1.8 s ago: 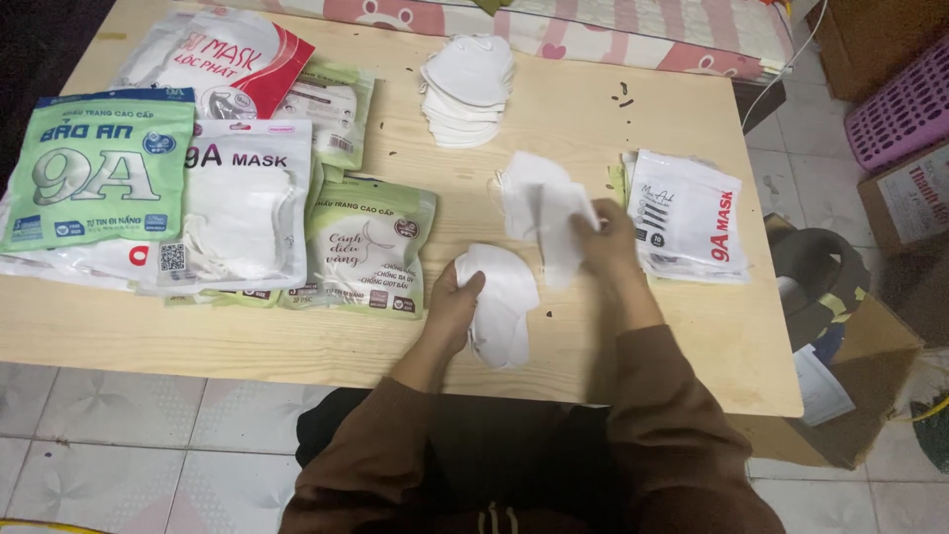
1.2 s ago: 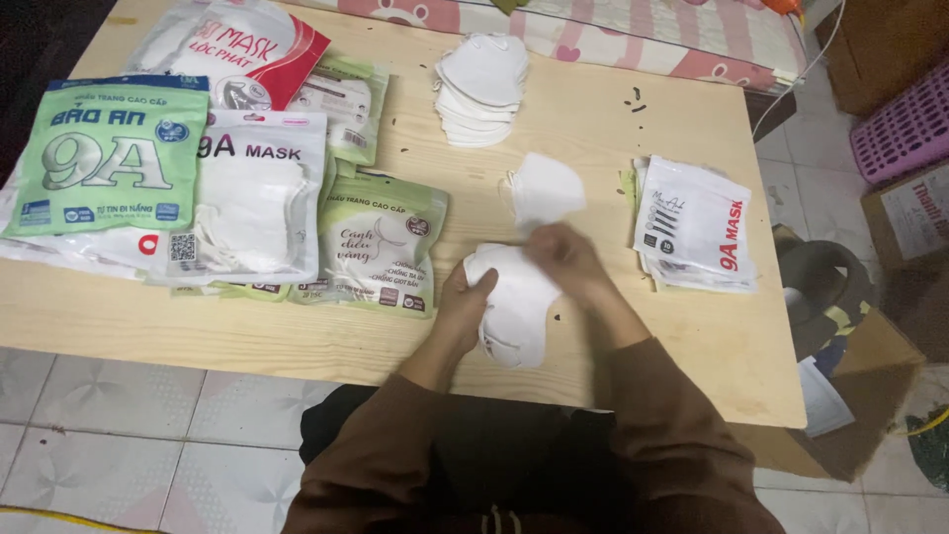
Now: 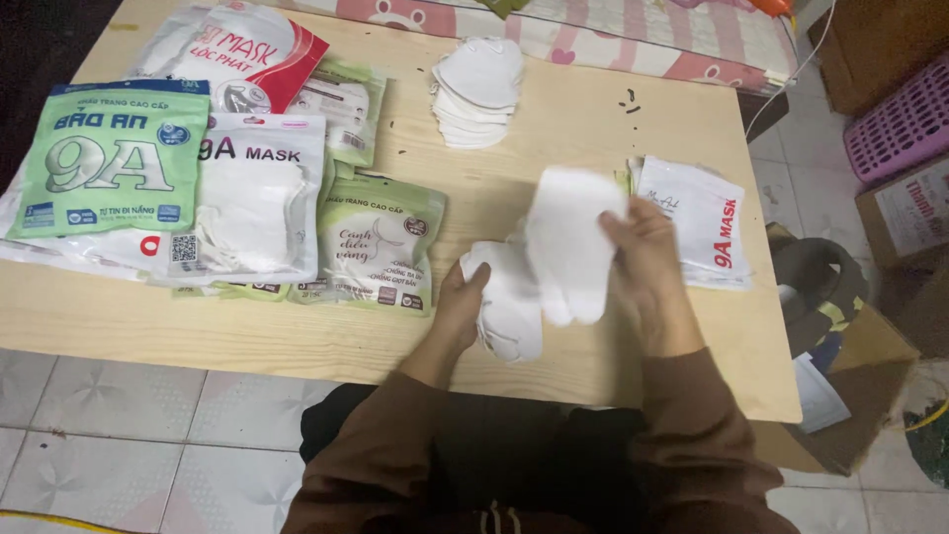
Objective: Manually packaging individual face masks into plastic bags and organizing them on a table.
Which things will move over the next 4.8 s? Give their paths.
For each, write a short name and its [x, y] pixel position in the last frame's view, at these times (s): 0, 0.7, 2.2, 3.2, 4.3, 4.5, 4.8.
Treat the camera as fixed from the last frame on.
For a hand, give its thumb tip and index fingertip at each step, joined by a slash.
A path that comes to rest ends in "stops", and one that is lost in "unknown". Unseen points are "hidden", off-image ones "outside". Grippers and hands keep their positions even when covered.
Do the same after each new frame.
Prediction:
stack of white face masks: [504, 300] [506, 302] [525, 293] [532, 302] [523, 293] [525, 299] [533, 310]
white folded face masks: [572, 242] [562, 259] hidden hidden hidden hidden hidden
left hand: [487, 265]/[483, 255] [481, 258]/[482, 255] [481, 269]/[490, 253] [499, 278]/[492, 240] [500, 278]/[498, 267] [509, 282]/[509, 266] [523, 291]/[520, 270]
right hand: [604, 215]/[612, 199] [596, 243]/[587, 237] [525, 296]/[528, 269] [525, 305]/[532, 272] [553, 284]/[557, 240] [579, 248]/[575, 222] [535, 295]/[539, 266]

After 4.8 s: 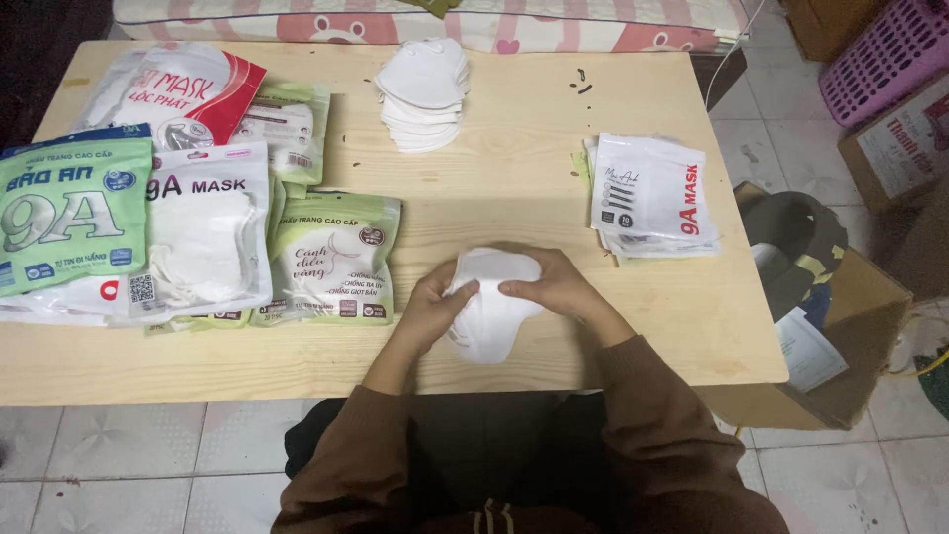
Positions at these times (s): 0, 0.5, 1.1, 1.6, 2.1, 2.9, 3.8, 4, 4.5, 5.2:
stack of white face masks: [491, 300] [470, 288] [463, 297] stops
left hand: [479, 282]/[475, 261] [447, 259]/[433, 235] [443, 253]/[471, 261] [441, 254]/[467, 261] [438, 255]/[478, 264] [447, 255]/[477, 260] [447, 254]/[476, 258] [440, 256]/[471, 261] [445, 256]/[473, 259] [447, 254]/[482, 258]
right hand: [485, 285]/[491, 255] [470, 287]/[483, 256] [494, 283]/[480, 257] [489, 287]/[482, 245] [496, 280]/[480, 269] [495, 279]/[478, 267] [481, 288]/[474, 262] [488, 277]/[477, 245] [483, 291]/[474, 269] [495, 278]/[477, 259]

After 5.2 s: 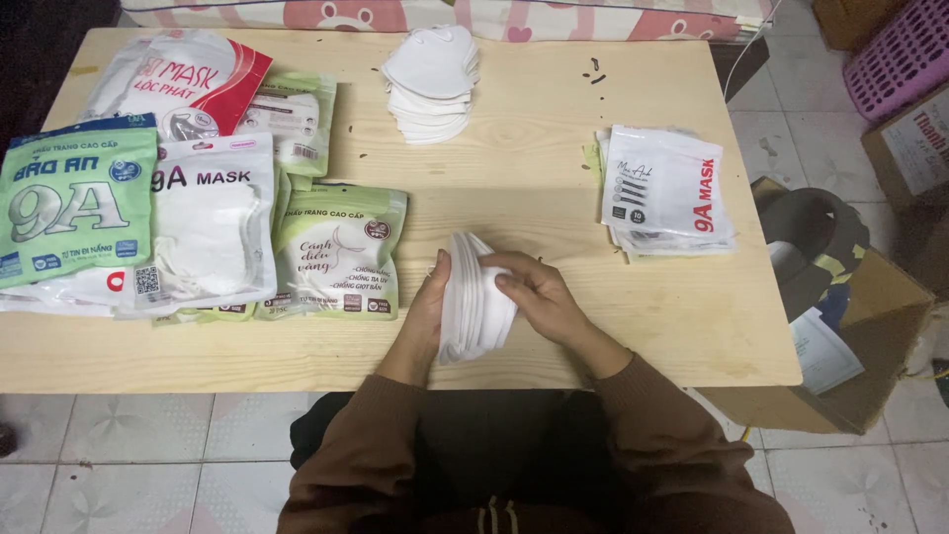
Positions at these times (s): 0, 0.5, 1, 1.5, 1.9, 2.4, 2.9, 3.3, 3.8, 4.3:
stack of white face masks: [474, 297] [477, 298] [480, 299] [479, 298] [479, 298] [482, 298] [492, 296] [481, 261] [489, 259] [480, 258]
left hand: [456, 250]/[490, 254] [454, 251]/[484, 256] [459, 252]/[484, 254] [457, 252]/[484, 255] [459, 249]/[485, 255] [459, 253]/[479, 260] [477, 259]/[466, 245] [495, 271]/[488, 260] [511, 305]/[488, 257] [486, 291]/[482, 267]
right hand: [504, 276]/[486, 256] [496, 279]/[487, 239] [497, 281]/[487, 257] [496, 279]/[487, 254] [494, 284]/[487, 251] [494, 286]/[485, 260] [505, 272]/[508, 236] [514, 267]/[523, 217] [501, 289]/[515, 232] [559, 242]/[570, 217]

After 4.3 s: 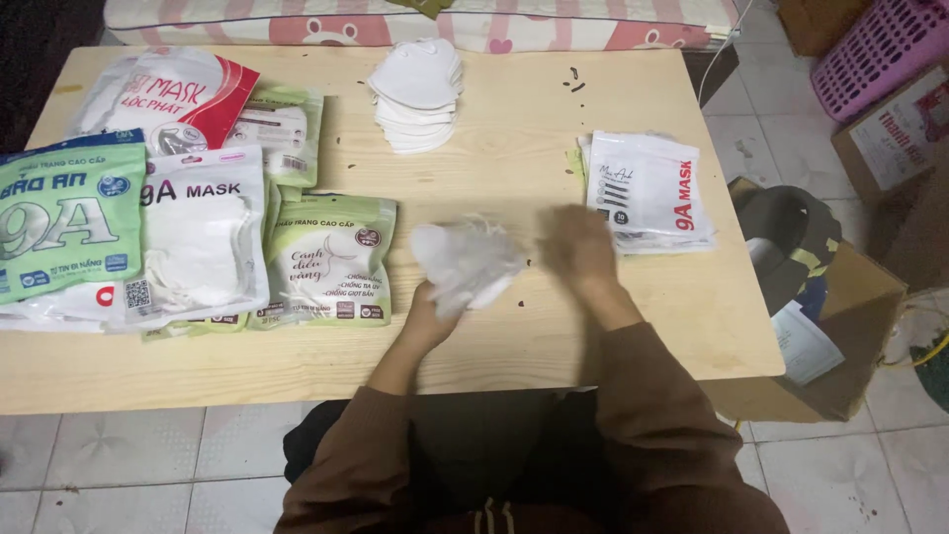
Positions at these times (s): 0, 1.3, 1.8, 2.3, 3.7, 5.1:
stack of white face masks: [466, 264] [410, 250] [478, 266] [559, 227] [571, 240] [562, 249]
white plastic bag with red 9A MASK lettering: [645, 187] [474, 329] [482, 319] [478, 305] [457, 281] [481, 315]
left hand: [472, 295]/[467, 272] [441, 266]/[444, 301] [457, 271]/[439, 249] [516, 332]/[502, 283] [509, 322]/[509, 314] [506, 345]/[504, 334]
right hand: [541, 245]/[552, 221] [462, 294]/[456, 267] [497, 272]/[499, 256] [584, 245]/[592, 222] [589, 251]/[595, 232] [585, 255]/[588, 234]

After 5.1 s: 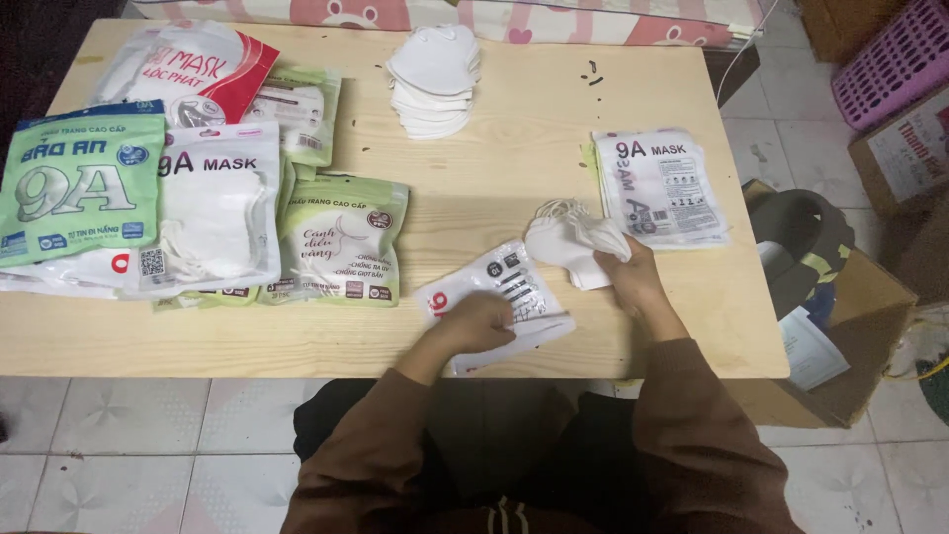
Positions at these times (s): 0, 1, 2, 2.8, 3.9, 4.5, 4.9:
stack of white face masks: [574, 243] [520, 338] [540, 303] [523, 293] [504, 283] hidden hidden
white plastic bag with red 9A MASK lettering: [491, 304] [472, 253] [479, 251] [471, 264] [492, 280] [522, 335] [528, 285]
left hand: [513, 337]/[511, 325] [507, 287]/[510, 286] [496, 279]/[498, 274] [493, 276]/[496, 270] [554, 335]/[551, 334] [518, 307]/[514, 294] [484, 259]/[483, 259]
right hand: [596, 251]/[601, 230] [538, 324]/[501, 285] [554, 297]/[542, 265] [529, 292]/[529, 269] [521, 308]/[519, 299] [545, 309]/[537, 286] [550, 260]/[556, 232]

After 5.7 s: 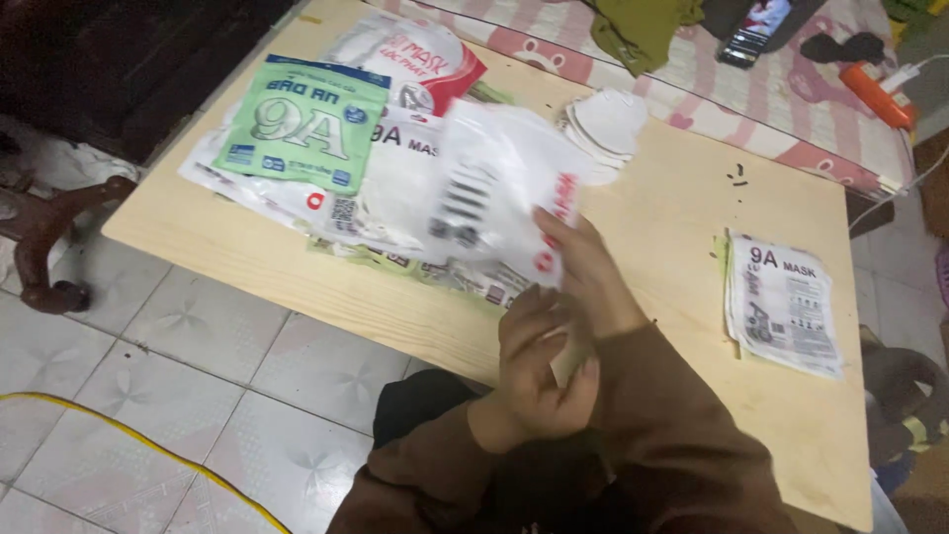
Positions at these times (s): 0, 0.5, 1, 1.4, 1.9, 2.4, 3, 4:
white plastic bag with red 9A MASK lettering: [501, 190] [353, 138] stops
bunch of white face masks: [608, 125] [608, 125] [608, 125] [610, 117] [618, 118] [700, 206] [637, 282] [623, 307]
left hand: [585, 362]/[564, 340] [503, 324]/[476, 302] [591, 306]/[597, 289] [584, 299]/[590, 278] [589, 297]/[598, 281] [595, 307]/[608, 294] [613, 329]/[606, 306] [620, 284]/[612, 263]
right hand: [533, 210]/[535, 214] [423, 147]/[447, 118] [590, 176]/[603, 143] [587, 164]/[605, 109] [619, 145]/[618, 106] [690, 179]/[708, 132] [633, 259]/[649, 238] [642, 296]/[643, 281]

